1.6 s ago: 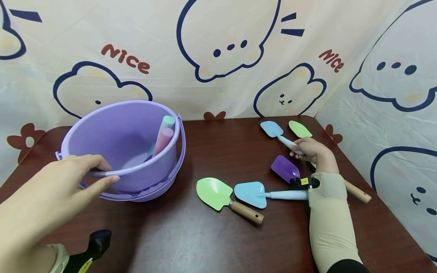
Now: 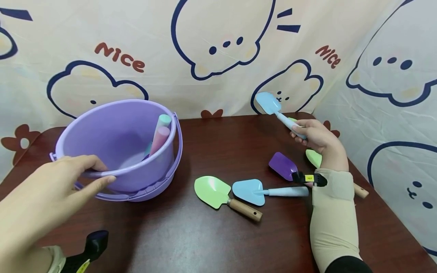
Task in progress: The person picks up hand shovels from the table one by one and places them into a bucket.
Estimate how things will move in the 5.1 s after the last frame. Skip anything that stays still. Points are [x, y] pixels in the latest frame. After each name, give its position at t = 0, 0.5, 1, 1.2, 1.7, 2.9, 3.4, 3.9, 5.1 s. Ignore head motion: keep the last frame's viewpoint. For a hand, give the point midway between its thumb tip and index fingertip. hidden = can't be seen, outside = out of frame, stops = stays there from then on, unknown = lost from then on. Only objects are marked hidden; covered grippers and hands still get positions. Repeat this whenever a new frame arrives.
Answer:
light blue hand shovel: [280, 115] [266, 114] [251, 115] [249, 116] [235, 120] [202, 124] [190, 115] [165, 110] [130, 127]
right hand: [285, 126] [274, 125] [263, 127] [260, 127] [249, 132] [222, 132] [210, 121] [188, 112] [137, 115]

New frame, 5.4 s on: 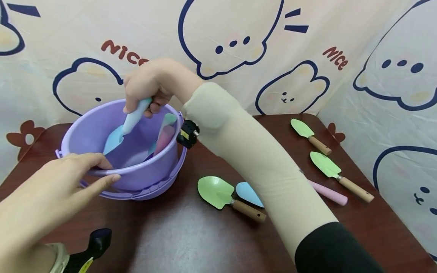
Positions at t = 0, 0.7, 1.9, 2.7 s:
light blue hand shovel: [126, 128] [125, 138] [137, 142] [151, 145]
right hand: [126, 114] [115, 114] [125, 114] [146, 75]

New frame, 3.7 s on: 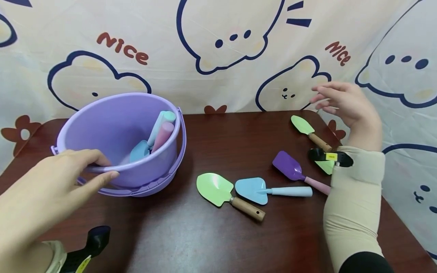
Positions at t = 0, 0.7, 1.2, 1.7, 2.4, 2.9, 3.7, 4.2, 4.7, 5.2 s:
green shovel with wooden handle: [310, 133] [310, 133] [310, 133] [310, 133] [309, 132] [310, 132] [310, 131] [312, 131] [315, 127] [317, 124]
right hand: [307, 88] [325, 116] [324, 128] [316, 133] [313, 139] [309, 138] [305, 137] [306, 136] [310, 133] [311, 129]

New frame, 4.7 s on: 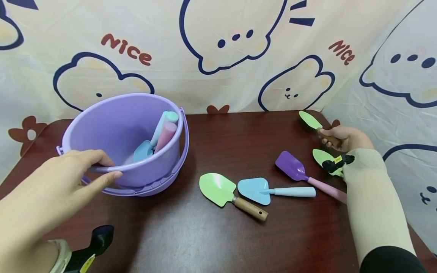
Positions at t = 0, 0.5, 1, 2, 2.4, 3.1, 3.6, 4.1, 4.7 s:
green shovel with wooden handle: [318, 127] [320, 123] [319, 121] [304, 106] [293, 103] [263, 94] [241, 91] [216, 89] [183, 91]
right hand: [313, 133] [314, 128] [313, 126] [301, 113] [292, 110] [266, 103] [247, 100] [226, 97] [200, 96]

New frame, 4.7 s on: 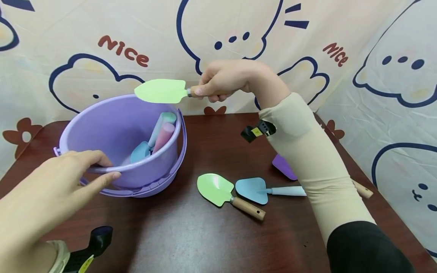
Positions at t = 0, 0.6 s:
green shovel with wooden handle: [181, 93] [153, 105]
right hand: [197, 97] [167, 106]

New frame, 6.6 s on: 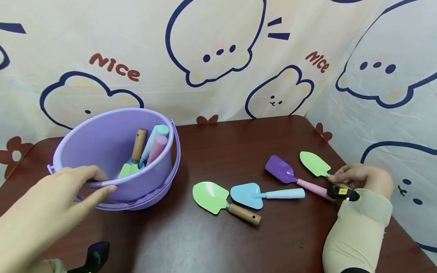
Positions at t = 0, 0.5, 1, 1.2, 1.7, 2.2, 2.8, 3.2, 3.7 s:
green shovel with wooden handle: [329, 175] [333, 174] [330, 163] [327, 162] [330, 145] [328, 135] [306, 135] [291, 124] [261, 105]
right hand: [328, 182] [332, 181] [328, 169] [326, 166] [344, 133] [344, 120] [319, 108] [304, 94] [273, 69]

